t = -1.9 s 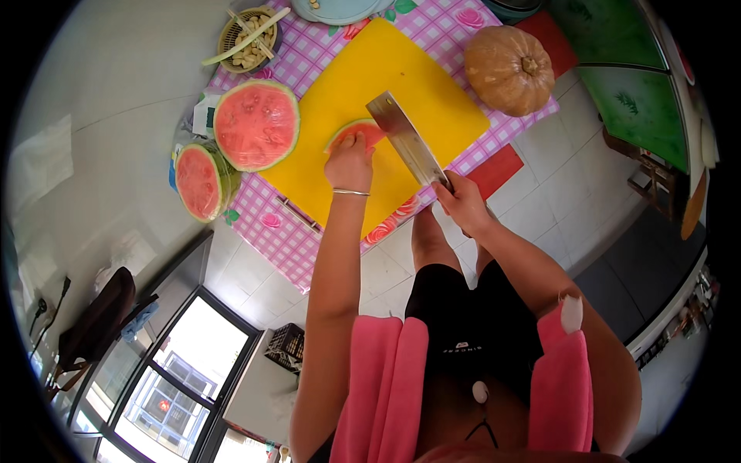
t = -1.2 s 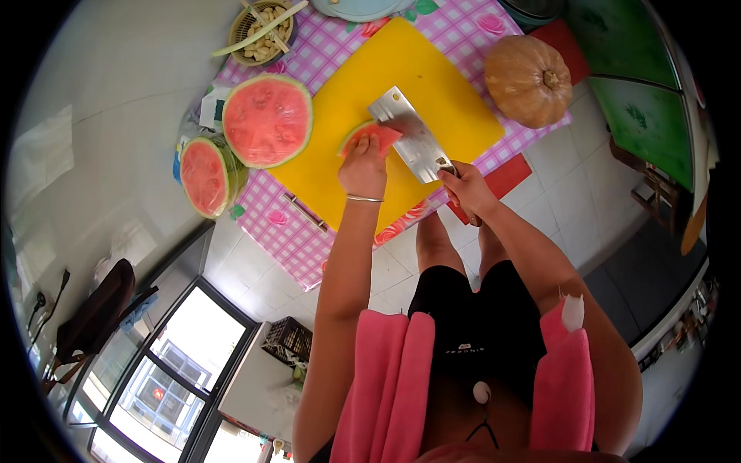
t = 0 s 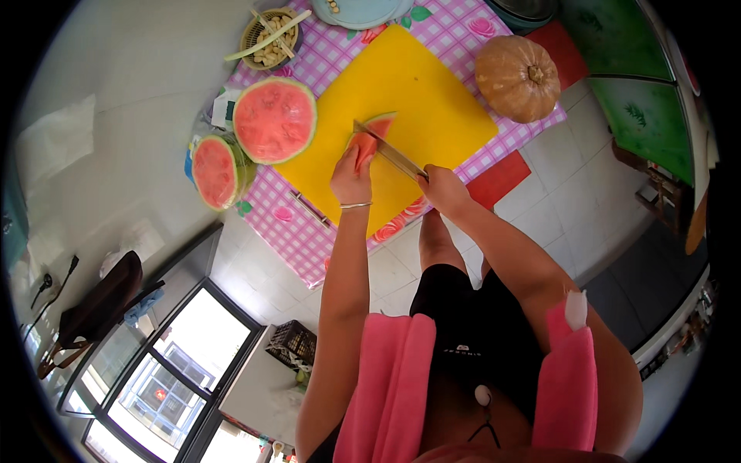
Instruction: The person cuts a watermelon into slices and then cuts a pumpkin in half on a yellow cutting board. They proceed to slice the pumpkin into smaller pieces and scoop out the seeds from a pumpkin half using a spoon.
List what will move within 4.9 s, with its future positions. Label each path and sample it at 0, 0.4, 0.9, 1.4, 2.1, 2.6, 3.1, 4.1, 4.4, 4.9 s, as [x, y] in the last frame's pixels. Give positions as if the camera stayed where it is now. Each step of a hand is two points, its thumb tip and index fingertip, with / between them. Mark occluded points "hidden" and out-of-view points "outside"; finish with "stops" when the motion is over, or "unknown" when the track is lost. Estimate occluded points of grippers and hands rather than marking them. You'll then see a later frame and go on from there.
steel cleaver with wooden handle: [394, 154] [406, 145] [391, 158] [356, 184] [344, 180] [352, 173] [395, 148] [360, 195] [361, 191] [369, 178]
red watermelon piece: [369, 138] [352, 154] [341, 172] [339, 184] stops
left hand: [367, 156]/[353, 146] [349, 151]/[328, 140] [339, 176]/[322, 160] [339, 193]/[326, 183] [333, 184]/[325, 177] [324, 186]/[322, 181] [326, 199]/[313, 199] [347, 196]/[343, 189] stops
right hand: [419, 176]/[427, 180] [429, 180]/[436, 185] [418, 197]/[424, 198] [400, 212]/[408, 208] [397, 204]/[397, 198] [395, 191]/[397, 187] [424, 182]/[428, 181] [403, 219]/[412, 216] [403, 217]/[410, 213] [402, 200]/[408, 198]

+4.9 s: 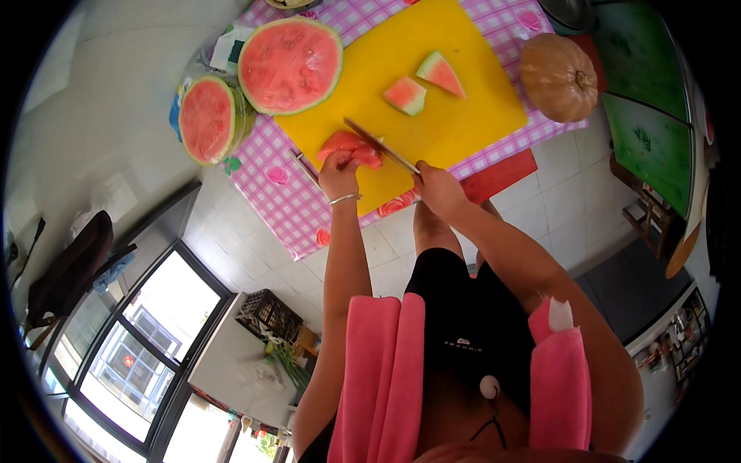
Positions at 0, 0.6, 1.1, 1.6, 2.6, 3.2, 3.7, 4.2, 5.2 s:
steel cleaver with wooden handle: [383, 147] [451, 124] [494, 108] [490, 109] [479, 102] [435, 122] [339, 165] [352, 161] [462, 119]
triangular watermelon wedge with rind: [440, 73] [440, 73] [440, 73] [440, 73] [440, 73] [388, 78] [288, 134] [273, 121] [279, 121]
squarish watermelon rind piece: [405, 96] [405, 96] [405, 96] [405, 96] [408, 89] [386, 92] [347, 108] [308, 127] [310, 129]
bite-size watermelon chunk: [369, 157] [388, 154] [468, 408] [525, 387] hidden hidden hidden hidden hidden
left hand: [355, 161]/[348, 153] [380, 162]/[373, 148] [452, 378]/[449, 373] [509, 365]/[531, 351] [459, 111]/[417, 75] [434, 114]/[411, 87] [326, 156]/[304, 138] [320, 137]/[306, 120] [359, 155]/[345, 136]
right hand: [417, 176]/[422, 175] [475, 172]/[480, 170] [501, 157]/[503, 157] [503, 163]/[506, 151] [492, 138]/[492, 145] [435, 157]/[438, 167] [352, 199]/[359, 206] [372, 190]/[377, 195] [476, 165]/[478, 168]

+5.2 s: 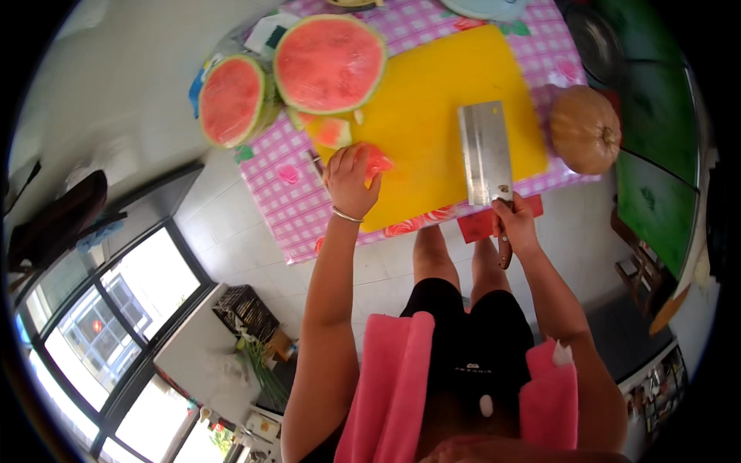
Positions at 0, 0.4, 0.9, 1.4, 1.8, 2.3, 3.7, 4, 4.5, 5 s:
steel cleaver with wooden handle: [485, 155] [533, 181] [609, 198] [596, 190] [586, 194] [545, 165] [493, 148] [484, 141] [482, 142] [492, 138]
tan pumpkin with stem: [585, 130] [585, 130] [585, 131] [580, 139] [572, 151] [456, 146] [468, 137] [469, 137] [472, 138] [479, 140]
left hand: [376, 173]/[366, 151] [417, 180]/[399, 148] [594, 132]/[545, 77] [578, 142]/[547, 94] [568, 161]/[538, 111] [431, 145]/[411, 127] [466, 162]/[411, 113] [469, 162]/[421, 116] [471, 164]/[418, 114] [480, 168]/[425, 111]
right hand: [491, 203]/[492, 206] [529, 235]/[529, 230] [589, 225]/[586, 228] [579, 221]/[578, 225] [568, 226]/[565, 224] [544, 224]/[542, 218] [536, 203]/[533, 189] [533, 197]/[535, 189] [542, 193]/[541, 185] [539, 199]/[540, 193]

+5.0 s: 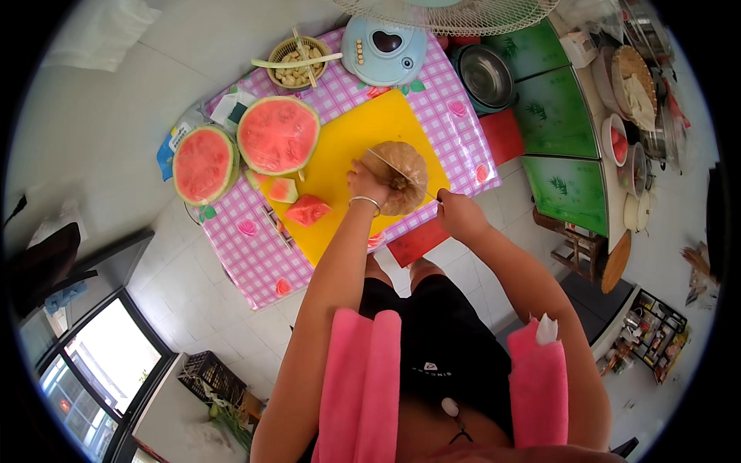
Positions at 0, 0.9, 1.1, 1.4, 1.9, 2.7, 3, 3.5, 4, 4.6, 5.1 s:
steel cleaver with wooden handle: [399, 172] [397, 177] [392, 176] [392, 177] [392, 178] [385, 169] [389, 172] [386, 169] [394, 175] [404, 179] [404, 169]
left hand: [396, 197]/[350, 162] [393, 198]/[347, 159] [392, 197]/[348, 158] [390, 198]/[350, 157] [389, 199]/[350, 158] [392, 197]/[352, 166] [395, 196]/[355, 166] [387, 195]/[357, 162] [384, 198]/[362, 164] [385, 177]/[387, 166] [382, 167]/[387, 160]
right hand: [441, 206]/[442, 202] [437, 204]/[437, 201] [435, 204]/[437, 201] [436, 208]/[434, 204] [435, 210]/[434, 206] [429, 199]/[427, 196] [431, 200]/[428, 197] [426, 205]/[423, 201] [441, 203]/[436, 200] [439, 197]/[436, 196] [439, 190]/[435, 189]

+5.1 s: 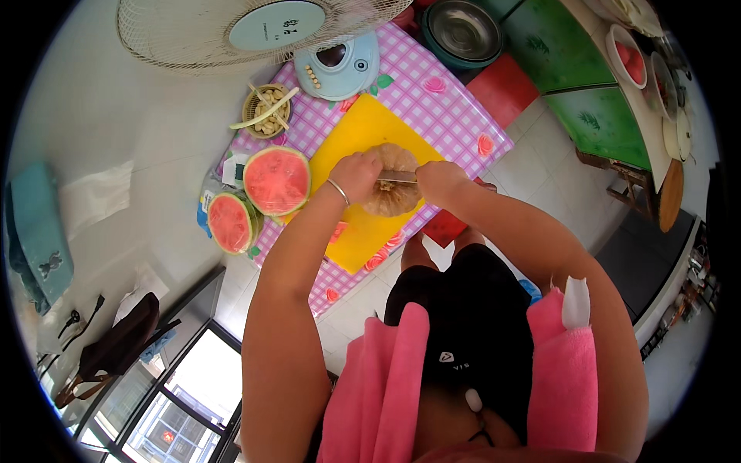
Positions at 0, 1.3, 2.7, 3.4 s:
left hand: [372, 180]/[374, 171] [384, 183]/[374, 162] [404, 199]/[353, 166] [399, 199]/[352, 162]
right hand: [431, 187]/[429, 185] [424, 181]/[425, 182] [417, 203]/[419, 202] [436, 208]/[436, 205]

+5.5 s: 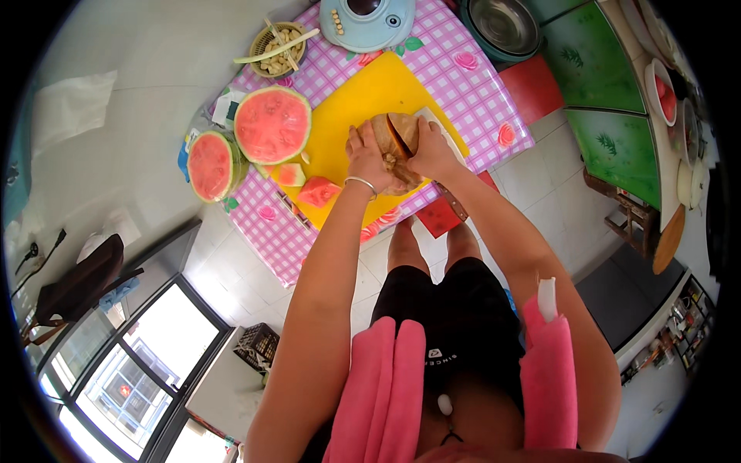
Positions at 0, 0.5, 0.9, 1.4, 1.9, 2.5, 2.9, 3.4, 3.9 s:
tan pumpkin with stem: [391, 152] [381, 154] [367, 159] [350, 175] [261, 228] [248, 214] stops
orange pumpkin half without stem: hidden [432, 142] [433, 144] [431, 161] [421, 171] [403, 176] [380, 172] [395, 172] [395, 173]
left hand: [400, 185]/[363, 121] [376, 177]/[363, 112] [357, 170]/[327, 146] [348, 192]/[342, 179] [268, 233]/[270, 229] [238, 211]/[246, 223] [262, 232]/[240, 241] [315, 220]/[304, 216] [359, 177]/[372, 171]
right hand: [409, 162]/[421, 118] [451, 148]/[435, 124] [460, 159]/[443, 132] [459, 176]/[439, 153] [449, 183]/[431, 161] [430, 186]/[414, 168] [402, 182]/[390, 161] [422, 182]/[417, 169] [419, 170]/[414, 163]

